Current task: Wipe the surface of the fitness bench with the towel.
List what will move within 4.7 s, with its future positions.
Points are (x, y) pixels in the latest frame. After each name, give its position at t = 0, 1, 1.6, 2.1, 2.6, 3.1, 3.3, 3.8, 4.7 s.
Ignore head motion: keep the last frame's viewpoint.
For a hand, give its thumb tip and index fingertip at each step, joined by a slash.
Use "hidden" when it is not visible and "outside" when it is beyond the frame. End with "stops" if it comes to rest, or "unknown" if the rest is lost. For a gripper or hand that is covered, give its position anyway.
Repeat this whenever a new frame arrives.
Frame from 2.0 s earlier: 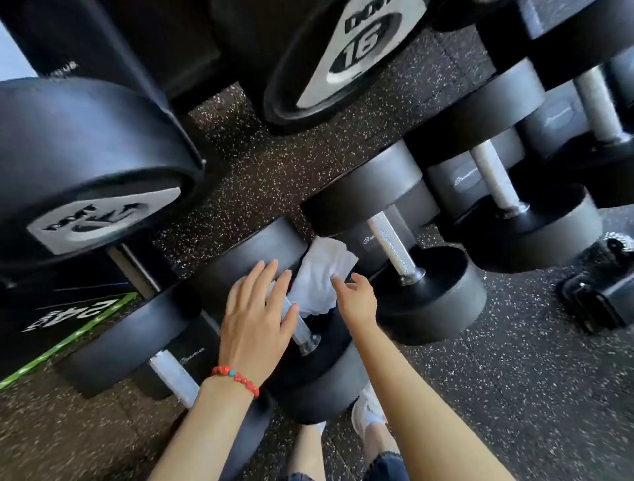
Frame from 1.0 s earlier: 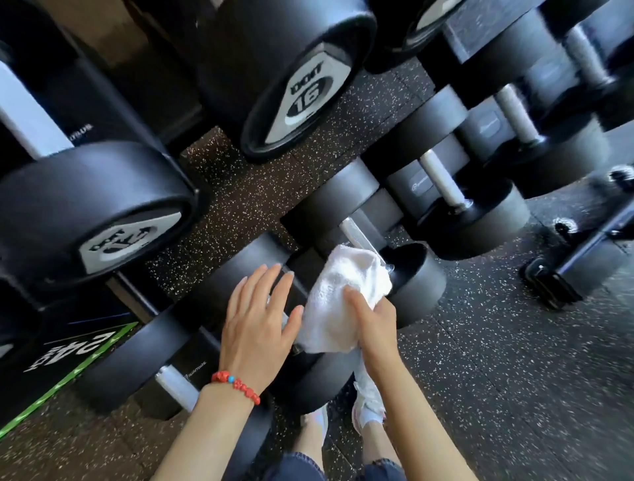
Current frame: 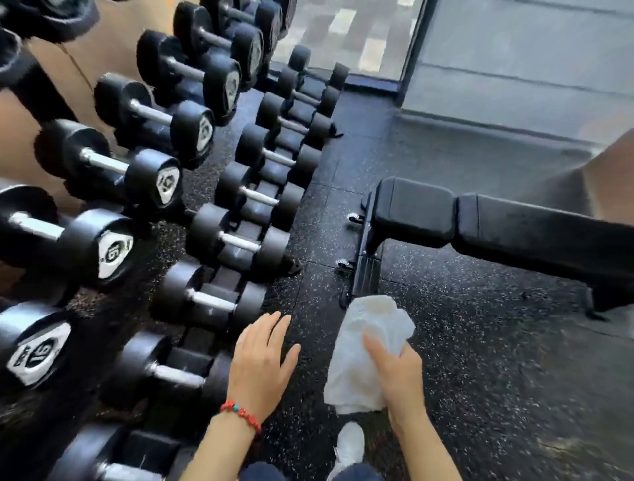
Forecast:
white towel: (365, 351) (451, 186) (447, 181) (421, 211) (408, 192) (402, 193) (401, 197) (413, 203) (445, 207)
left hand: (297, 333)/(285, 321) (402, 170)/(391, 171) (407, 182)/(396, 183) (389, 202)/(385, 196) (384, 209)/(383, 199) (382, 207)/(382, 200) (385, 206)/(384, 198) (392, 208)/(392, 197) (409, 211)/(407, 200)
right hand: (362, 333)/(369, 333) (447, 179)/(486, 170) (441, 181)/(448, 172) (418, 209)/(423, 206) (405, 188)/(413, 189) (397, 190)/(408, 189) (396, 194)/(406, 192) (409, 200)/(418, 198) (439, 203)/(449, 202)

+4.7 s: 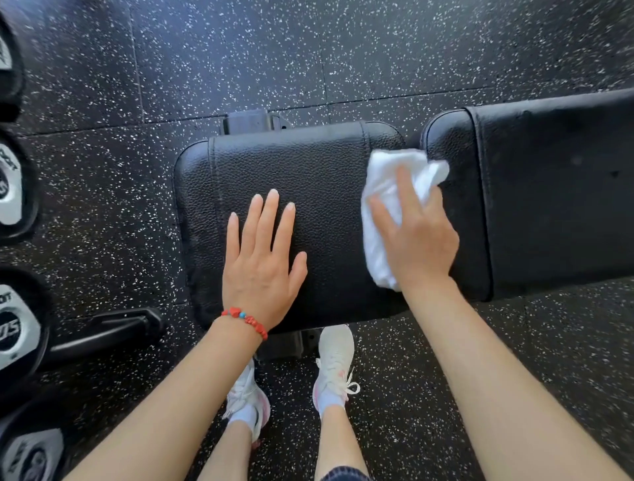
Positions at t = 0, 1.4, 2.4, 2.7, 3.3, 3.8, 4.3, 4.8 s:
white towel: (396, 211) (476, 281) (501, 199) (528, 161) (617, 145) outside (605, 237) outside
left hand: (298, 246)/(284, 203) (377, 237)/(358, 195) (450, 216)/(440, 174) (449, 215)/(440, 172) (454, 213)/(443, 173) (491, 220)/(486, 179) (507, 216)/(498, 177) (562, 190)/(558, 150)
right hand: (376, 195)/(404, 170) (459, 272)/(477, 244) (487, 186)/(502, 164) (527, 141)/(537, 122) (598, 126)/(616, 104) (618, 175)/outside (601, 215)/(615, 202) outside

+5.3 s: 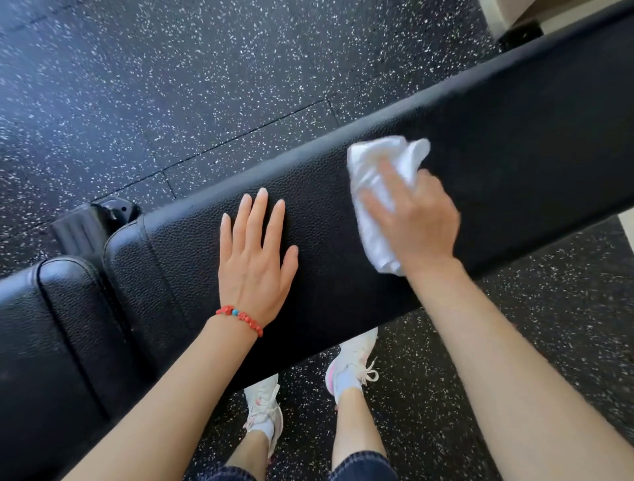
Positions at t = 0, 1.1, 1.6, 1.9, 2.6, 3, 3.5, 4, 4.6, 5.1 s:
white towel: (382, 198) (449, 141) (483, 188) (408, 249) (558, 194) (539, 194) (533, 180) (523, 130) (631, 48) outside
left hand: (290, 241)/(274, 200) (350, 228)/(332, 188) (352, 227)/(332, 187) (369, 230)/(360, 189) (441, 191)/(438, 147) (449, 181)/(439, 140) (481, 163)/(470, 120) (485, 159)/(473, 117) (528, 124)/(515, 83) (581, 91)/(578, 47)
right hand: (370, 181)/(388, 159) (431, 130)/(446, 112) (466, 174)/(487, 152) (401, 241)/(416, 219) (556, 171)/(593, 162) (533, 174)/(554, 165) (528, 160)/(546, 146) (517, 110)/(531, 90) outside outside

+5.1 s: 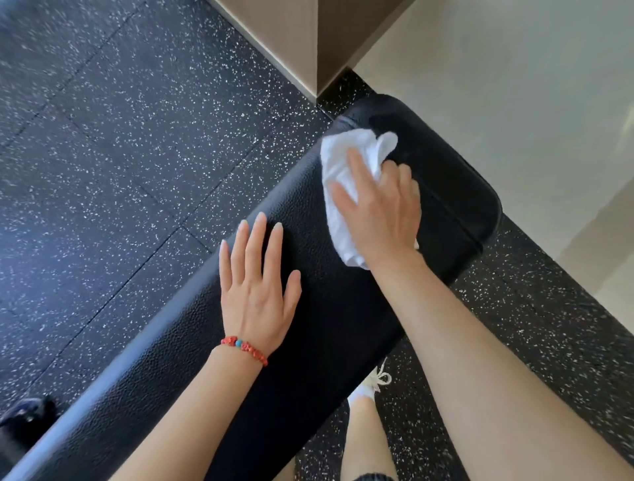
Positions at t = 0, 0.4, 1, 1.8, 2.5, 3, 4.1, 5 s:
white towel: (354, 191) (443, 255) (430, 186) (373, 132) (456, 253) (369, 374) hidden hidden
left hand: (292, 263)/(273, 222) (304, 251)/(284, 211) (352, 229)/(335, 187) (351, 228)/(336, 187) (350, 258)/(341, 216) (319, 329)/(319, 282) unknown
right hand: (341, 178)/(361, 158) (427, 240)/(445, 222) (410, 173)/(432, 154) (355, 123)/(371, 108) (441, 237)/(470, 222) (353, 358)/(378, 338) unknown

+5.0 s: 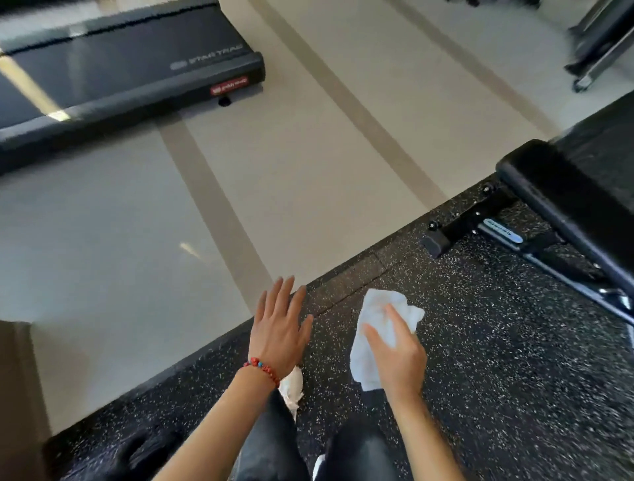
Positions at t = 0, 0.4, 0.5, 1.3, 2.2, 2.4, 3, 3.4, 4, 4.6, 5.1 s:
white towel: (381, 335) (435, 284) (453, 272) (580, 188) (606, 153) (598, 162) (535, 169) (541, 155) (549, 167) (546, 176) (548, 190)
left hand: (309, 316)/(300, 295) (371, 247)/(358, 244) (394, 232)/(378, 232) (534, 155)/(518, 153) (581, 120)/(549, 131) (576, 131)/(546, 140) (515, 163)/(506, 158) (511, 164)/(507, 156) (519, 165)/(519, 159) (526, 167)/(526, 161) (533, 170)/(533, 162)
right hand: (362, 330)/(381, 308) (420, 275)/(439, 263) (439, 262)/(458, 251) (570, 176)/(588, 175) (598, 145)/(604, 145) (589, 156)/(594, 154) (530, 163)/(534, 164) (538, 147)/(544, 148) (550, 157)/(557, 162) (549, 167)/(552, 172) (550, 182)/(554, 186)

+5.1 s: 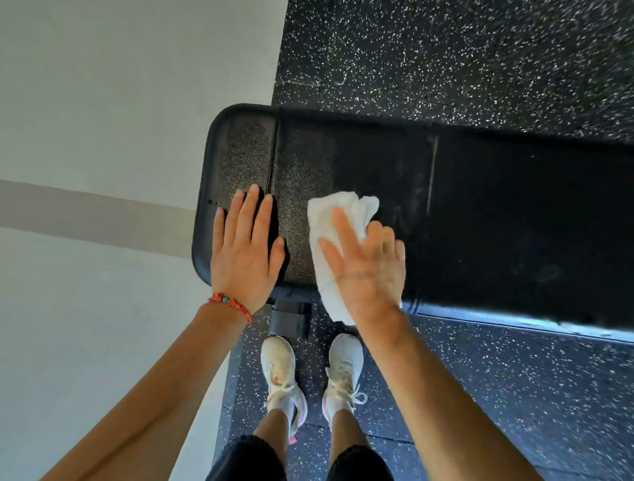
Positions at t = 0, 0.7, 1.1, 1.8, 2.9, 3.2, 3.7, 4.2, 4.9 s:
white towel: (343, 251) (405, 190) (379, 194) (482, 210) (531, 173) (558, 205) (472, 266) (543, 282) outside
left hand: (275, 232)/(264, 196) (298, 233)/(293, 198) (299, 234)/(292, 197) (341, 224)/(336, 184) (418, 210)/(404, 174) (418, 210)/(406, 173) (418, 239)/(414, 203) (496, 256)/(497, 219) (516, 256)/(509, 218)
right hand: (330, 233)/(348, 215) (394, 165)/(416, 147) (361, 174)/(388, 162) (471, 188)/(494, 170) (510, 159)/(546, 144) (548, 190)/(560, 176) (475, 252)/(486, 236) (548, 270)/(560, 255) outside

